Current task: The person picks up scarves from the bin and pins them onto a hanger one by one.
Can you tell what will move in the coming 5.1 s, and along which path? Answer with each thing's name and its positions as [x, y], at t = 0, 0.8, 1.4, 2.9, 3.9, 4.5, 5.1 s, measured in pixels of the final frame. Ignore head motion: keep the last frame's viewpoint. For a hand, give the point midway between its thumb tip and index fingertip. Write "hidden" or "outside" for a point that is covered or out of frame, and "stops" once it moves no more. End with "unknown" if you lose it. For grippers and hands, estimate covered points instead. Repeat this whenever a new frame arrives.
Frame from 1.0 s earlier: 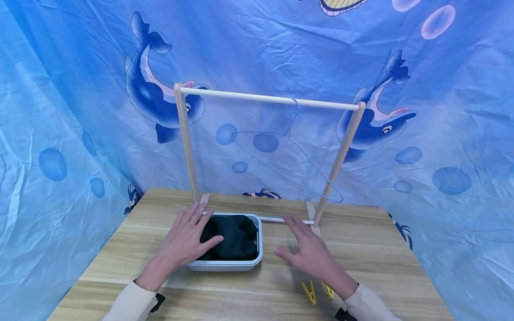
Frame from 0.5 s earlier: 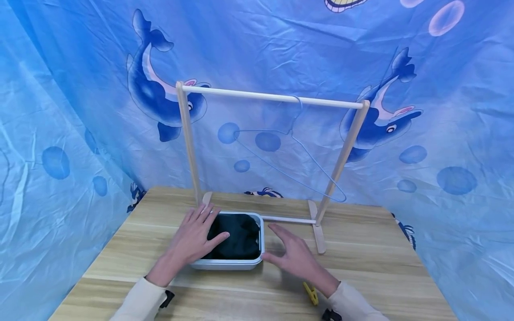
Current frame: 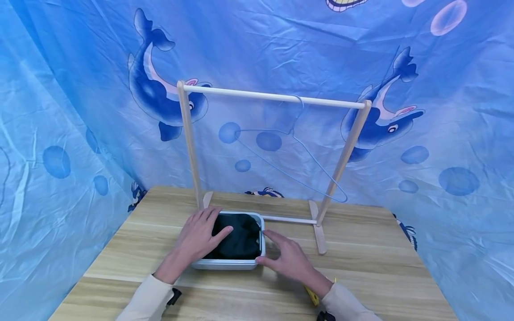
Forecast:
dark green scarf: [234, 236] [232, 237] [233, 236] [233, 236] [234, 235] [234, 229] [227, 223]
left hand: [221, 220] [219, 215] [220, 219] [222, 222] [222, 226] [221, 215] [213, 198]

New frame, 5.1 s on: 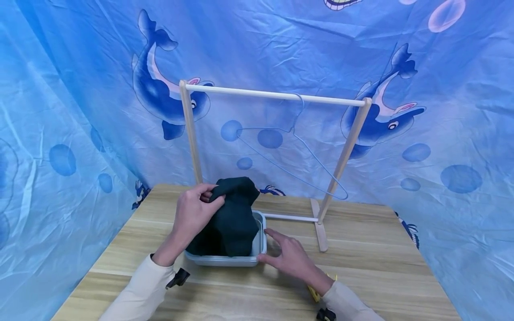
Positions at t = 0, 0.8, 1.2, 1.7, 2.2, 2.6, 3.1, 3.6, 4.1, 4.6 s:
dark green scarf: [228, 218] [223, 218] [220, 218] [219, 218] [216, 217] [215, 218] [214, 220] [213, 219] stops
light blue wire hanger: [292, 134] [292, 134] [292, 134] [292, 134] [292, 134] [294, 131] [300, 122] [301, 125] [286, 143] [268, 156]
left hand: [215, 194] [207, 185] [204, 185] [203, 183] [198, 180] [197, 181] [197, 182] [194, 180] [192, 177] [198, 170]
right hand: [257, 243] [277, 208] [298, 172] [311, 150] [310, 155] [315, 151] [323, 145] [328, 148] [313, 165] [295, 177]

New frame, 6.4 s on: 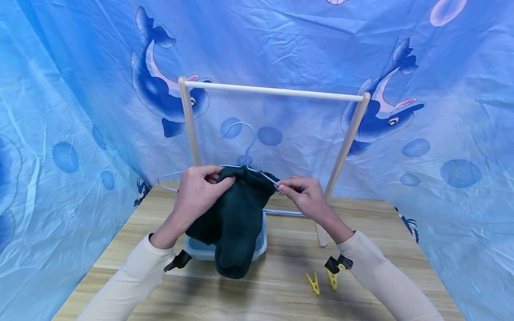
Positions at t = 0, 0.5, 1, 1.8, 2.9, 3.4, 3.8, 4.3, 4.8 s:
dark green scarf: [234, 217] [231, 217] [233, 215] [234, 220] [232, 220] [235, 219] [238, 220] [241, 214] [246, 213]
light blue wire hanger: [245, 167] [240, 166] [240, 164] [243, 155] [240, 158] [238, 152] [242, 150] [246, 147] [249, 145]
left hand: [226, 176] [229, 178] [231, 175] [237, 178] [245, 191] [255, 189] [253, 193] [225, 193] [193, 195]
right hand: [274, 188] [272, 188] [275, 185] [278, 176] [272, 181] [272, 176] [274, 173] [278, 170] [281, 170]

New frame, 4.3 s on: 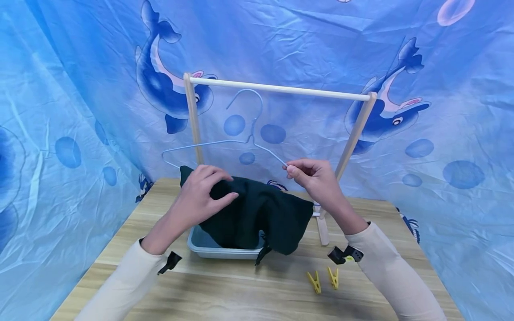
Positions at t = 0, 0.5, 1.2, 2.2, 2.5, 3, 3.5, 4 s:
dark green scarf: [245, 211] [249, 210] [252, 208] [247, 209] [249, 210] [254, 211] [255, 218] [247, 218]
left hand: [229, 189] [197, 192] [201, 200] [202, 166] [201, 165] [208, 179] [219, 191] [207, 188]

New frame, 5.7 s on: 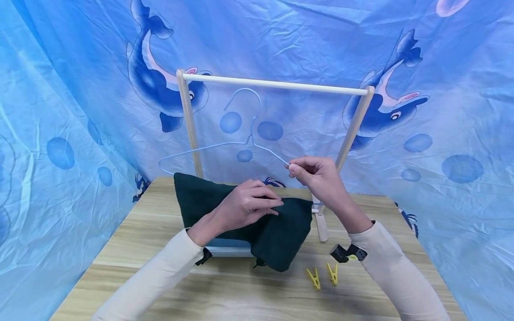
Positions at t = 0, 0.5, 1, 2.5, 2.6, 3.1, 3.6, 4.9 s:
dark green scarf: [243, 225] [242, 223] [240, 225] [249, 218] [249, 217] [249, 216] [246, 218] [243, 225]
left hand: [275, 210] [277, 203] [281, 198] [210, 195] [205, 194] [184, 170] [187, 157] [185, 168]

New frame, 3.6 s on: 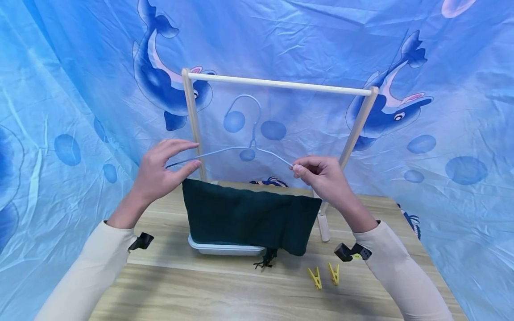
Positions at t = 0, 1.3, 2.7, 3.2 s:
dark green scarf: [250, 217] [247, 223] [252, 206] [250, 203]
light blue wire hanger: [253, 149] [252, 150] [256, 139] [254, 137]
left hand: [192, 156] [190, 167] [195, 156] [194, 153]
right hand: [290, 168] [290, 169] [338, 165] [343, 196]

